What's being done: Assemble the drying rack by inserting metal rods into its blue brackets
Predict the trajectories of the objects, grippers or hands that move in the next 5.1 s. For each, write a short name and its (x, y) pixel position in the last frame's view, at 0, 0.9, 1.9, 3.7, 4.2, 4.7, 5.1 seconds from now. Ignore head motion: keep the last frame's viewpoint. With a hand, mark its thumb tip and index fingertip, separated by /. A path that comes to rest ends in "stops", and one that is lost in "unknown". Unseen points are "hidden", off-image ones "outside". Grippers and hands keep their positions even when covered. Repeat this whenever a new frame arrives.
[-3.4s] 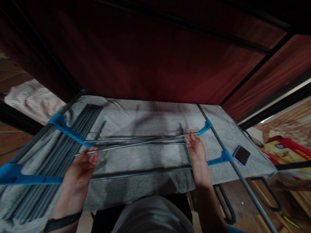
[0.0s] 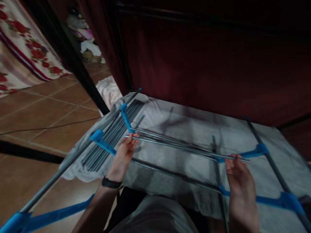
grey metal rod: (180, 147) (181, 140) (173, 125) (188, 134) stops
drying rack frame with blue brackets: (173, 174) (173, 174) (169, 169) (164, 175) stops
left hand: (134, 135)/(131, 135) (134, 134)/(134, 132) (129, 110)/(131, 108) (133, 112)/(133, 113) (133, 112)/(132, 116) (133, 112)/(132, 118) (123, 119)/(119, 115)

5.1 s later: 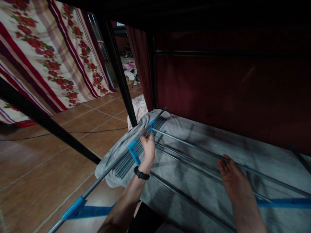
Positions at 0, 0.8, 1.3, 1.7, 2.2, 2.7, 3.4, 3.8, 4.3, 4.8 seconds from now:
grey metal rod: (214, 154) (215, 155) (216, 156) (216, 156) (216, 155) (216, 156) (219, 157) (206, 151) (201, 148) (200, 148)
drying rack frame with blue brackets: (187, 199) (187, 198) (186, 199) (187, 200) (186, 199) (186, 199) (188, 199) (191, 198) (194, 198) (194, 198)
left hand: (152, 133)/(148, 129) (155, 131)/(155, 130) stops
right hand: (230, 161)/(227, 160) (233, 166)/(234, 167) (234, 166)/(237, 169) (235, 166)/(236, 168) (234, 165)/(234, 167) (235, 164)/(233, 167) (235, 162)/(233, 166) (237, 160)/(231, 161) (240, 160)/(228, 159) (300, 209)/(306, 208)

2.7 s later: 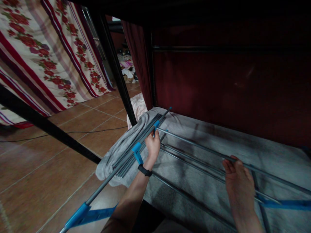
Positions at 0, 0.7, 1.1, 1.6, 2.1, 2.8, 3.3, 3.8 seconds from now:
grey metal rod: (217, 153) (222, 155) (216, 150) (217, 149) (218, 150) (213, 148) stops
drying rack frame with blue brackets: (189, 197) (190, 197) (193, 196) (197, 196) (197, 196) (199, 196) stops
right hand: (238, 161)/(235, 165) (238, 160)/(235, 164) (240, 158)/(233, 159) (242, 157)/(230, 157) (303, 205)/(308, 204) (307, 189)/outside (308, 187)/outside (308, 187)/outside

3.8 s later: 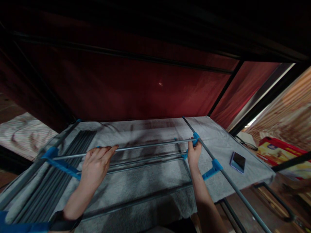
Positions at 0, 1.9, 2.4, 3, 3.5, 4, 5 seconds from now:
grey metal rod: (134, 148) (128, 150) stops
drying rack frame with blue brackets: (139, 201) (133, 211) (137, 207) (146, 198) (142, 198) (147, 198) (148, 190)
left hand: (110, 155)/(118, 147) (53, 164)/(50, 161) (53, 162)/(51, 161) (74, 172)/(75, 168) (72, 172)/(74, 171) (73, 173)/(74, 172) (80, 164)/(79, 163)
right hand: (191, 140)/(193, 137) (192, 142)/(195, 136) (193, 142)/(194, 137) (186, 152)/(189, 150) (187, 149)/(188, 149) (187, 148)/(188, 151) (187, 142)/(188, 147)

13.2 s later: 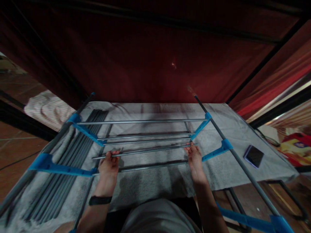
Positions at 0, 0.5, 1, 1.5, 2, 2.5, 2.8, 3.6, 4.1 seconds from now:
grey metal rod: (147, 150) (159, 150) (154, 151) (156, 152) (153, 152) stops
left hand: (111, 153)/(111, 153) (140, 152)/(136, 153) (151, 152)/(150, 152) (151, 153)/(152, 154) (150, 152)/(149, 155) (150, 153)/(149, 154) (149, 152)/(148, 155) (151, 153)/(150, 152) (141, 150)/(142, 151)
right hand: (191, 143)/(192, 146) (173, 149)/(175, 149) (164, 152)/(165, 150) (163, 153)/(163, 152) (163, 153)/(164, 151) (164, 152)/(165, 151) (165, 152)/(165, 151) (165, 151)/(165, 150) (167, 150)/(166, 151)

